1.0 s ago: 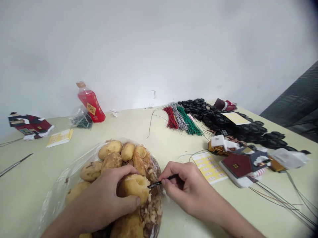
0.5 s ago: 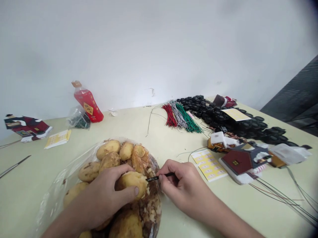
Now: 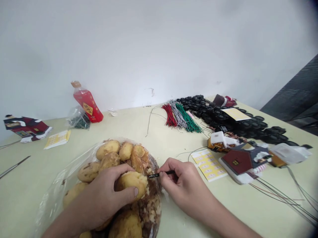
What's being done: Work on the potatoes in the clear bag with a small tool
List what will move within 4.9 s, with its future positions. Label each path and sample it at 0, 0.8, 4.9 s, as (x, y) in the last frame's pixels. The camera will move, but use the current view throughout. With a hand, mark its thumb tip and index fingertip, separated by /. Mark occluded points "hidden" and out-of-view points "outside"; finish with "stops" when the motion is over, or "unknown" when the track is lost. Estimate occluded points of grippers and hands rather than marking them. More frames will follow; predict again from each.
peeled yellow potato: (132, 186) (132, 187) (139, 198)
small black carving tool: (161, 174) (163, 173) (155, 191)
left hand: (136, 187)/(137, 179) (137, 188)/(138, 182) (142, 210)/(141, 208)
right hand: (160, 179)/(157, 182) (160, 180)/(157, 182) (157, 192)/(158, 199)

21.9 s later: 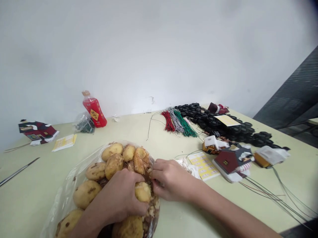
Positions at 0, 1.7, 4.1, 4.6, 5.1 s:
small black carving tool: (153, 182) (151, 187) (151, 189) (151, 189) (151, 185)

